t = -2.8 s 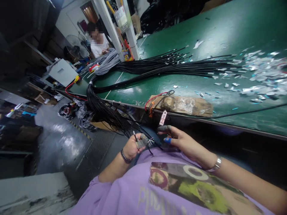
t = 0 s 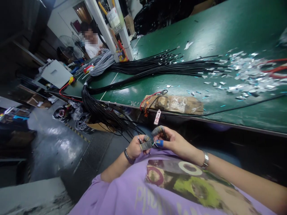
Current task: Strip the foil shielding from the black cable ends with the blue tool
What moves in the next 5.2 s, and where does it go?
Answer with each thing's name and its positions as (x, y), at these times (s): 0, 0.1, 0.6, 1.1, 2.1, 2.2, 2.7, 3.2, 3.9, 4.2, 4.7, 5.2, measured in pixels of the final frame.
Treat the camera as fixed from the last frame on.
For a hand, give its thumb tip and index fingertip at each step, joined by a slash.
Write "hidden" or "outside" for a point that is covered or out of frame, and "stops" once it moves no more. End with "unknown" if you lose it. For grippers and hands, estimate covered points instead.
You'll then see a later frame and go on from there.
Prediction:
bunch of black cable ends: (152, 143) (152, 143) (154, 144) (153, 146) (150, 142) (152, 141) (148, 130) (150, 125) (150, 129) (151, 135) stops
left hand: (153, 144)/(149, 147) (153, 145)/(149, 148) (157, 149)/(153, 149) (158, 152)/(151, 151) (153, 149)/(149, 148) (156, 151)/(149, 148) (151, 131)/(149, 133) (153, 125)/(150, 128) (154, 128)/(151, 132) (155, 135)/(151, 138) (154, 134)/(151, 139) (154, 132)/(149, 136)
right hand: (154, 142)/(154, 137) (153, 143)/(154, 139) (157, 141)/(158, 139) (156, 146)/(158, 143) (164, 147)/(159, 151) (160, 145)/(159, 149) (157, 116)/(157, 127) (159, 110)/(160, 123) (163, 112)/(160, 124) (162, 118)/(159, 130) (163, 124)/(161, 134) (155, 140)/(156, 138)

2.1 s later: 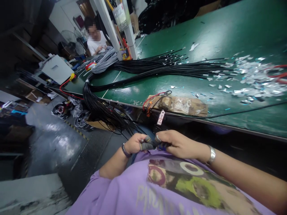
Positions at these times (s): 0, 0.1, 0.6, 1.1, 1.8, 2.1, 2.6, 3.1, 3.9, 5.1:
bunch of black cable ends: (152, 142) (154, 141) (151, 130) (152, 125) (153, 128) (153, 135) (154, 137) (154, 136) (154, 141) (156, 134)
left hand: (156, 149)/(150, 148) (158, 151)/(151, 148) (155, 131)/(151, 133) (156, 125)/(152, 128) (157, 128)/(153, 132) (158, 135)/(153, 138) (157, 134)/(152, 139) (156, 132)/(151, 136) (160, 143)/(165, 135) (157, 133)/(153, 139)
right hand: (167, 147)/(161, 151) (162, 146)/(161, 149) (161, 116)/(160, 128) (163, 110)/(163, 124) (167, 113)/(162, 125) (165, 119)/(161, 130) (167, 125)/(163, 134) (158, 140)/(158, 139) (166, 145)/(160, 142) (160, 135)/(162, 135)

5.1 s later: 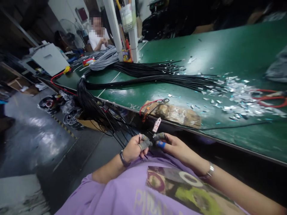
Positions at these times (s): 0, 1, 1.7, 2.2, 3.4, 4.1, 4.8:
bunch of black cable ends: (151, 140) (151, 138) (150, 141) (150, 143) (145, 140) (145, 139) (149, 142)
left hand: (152, 140)/(147, 145) (154, 139)/(148, 143) (153, 143)/(148, 146) (151, 142)/(146, 145) (148, 136)/(143, 141) (147, 138)/(140, 142) (149, 143)/(147, 143)
right hand: (155, 142)/(156, 142) (155, 137)/(158, 137) (154, 140)/(155, 135) (155, 141)/(154, 133) (156, 137)/(156, 137) (155, 143)/(150, 144) (152, 139)/(155, 142)

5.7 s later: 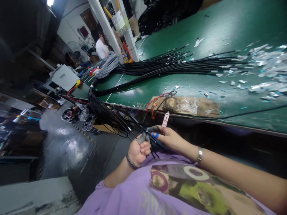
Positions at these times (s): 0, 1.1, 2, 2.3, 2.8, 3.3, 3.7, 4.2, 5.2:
bunch of black cable ends: (148, 136) (149, 137) (153, 140) (154, 141) (152, 140) (153, 142) (157, 144) (159, 144) (158, 141)
left hand: (146, 133)/(143, 142) (151, 137)/(146, 141) (156, 138)/(152, 145) (166, 145)/(157, 147) (152, 141)/(148, 143) (153, 142)/(154, 146) (162, 148)/(154, 150) (164, 147)/(158, 147) (165, 143)/(156, 145)
right hand: (149, 135)/(149, 134) (149, 135)/(154, 135) (153, 138)/(158, 138) (151, 136)/(161, 139) (156, 143)/(150, 135) (155, 142)/(158, 143) (164, 150)/(164, 148) (161, 143)/(166, 144) (171, 140)/(174, 144)

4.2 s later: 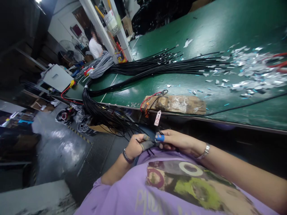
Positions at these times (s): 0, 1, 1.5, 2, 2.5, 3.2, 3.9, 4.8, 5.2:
bunch of black cable ends: (152, 142) (151, 139) (151, 139) (152, 140) (149, 137) (148, 136) (156, 147) (152, 142) (155, 139)
left hand: (157, 145)/(152, 145) (157, 140)/(149, 143) (157, 139)/(150, 144) (156, 140)/(150, 144) (151, 135)/(146, 140) (149, 135)/(144, 139) (162, 155)/(153, 155) (152, 145)/(148, 146) (161, 148)/(153, 145)
right hand: (154, 141)/(159, 142) (164, 137)/(166, 141) (163, 138)/(165, 142) (163, 139)/(165, 142) (161, 137)/(162, 139) (169, 141)/(157, 135) (161, 140)/(161, 139) (165, 147)/(160, 151) (163, 145)/(165, 145)

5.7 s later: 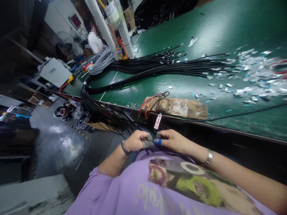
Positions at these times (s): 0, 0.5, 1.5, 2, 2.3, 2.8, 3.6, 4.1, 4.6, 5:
bunch of black cable ends: (153, 142) (153, 142) (147, 134) (148, 128) (150, 129) (151, 130) (153, 137) (153, 138) (151, 139) (153, 141)
left hand: (159, 149)/(151, 145) (157, 149)/(151, 146) (150, 136)/(149, 137) (150, 129)/(149, 129) (152, 130)/(150, 131) (154, 130)/(150, 132) (156, 140)/(151, 142) (152, 139)/(153, 143) (150, 139)/(152, 143) (154, 143)/(154, 148)
right hand: (152, 141)/(159, 143) (151, 138)/(159, 141) (160, 119)/(158, 130) (162, 116)/(162, 131) (160, 115)/(157, 127) (159, 115)/(158, 126) (161, 130)/(161, 142) (155, 135)/(162, 140) (153, 136)/(154, 136) (155, 139)/(158, 140)

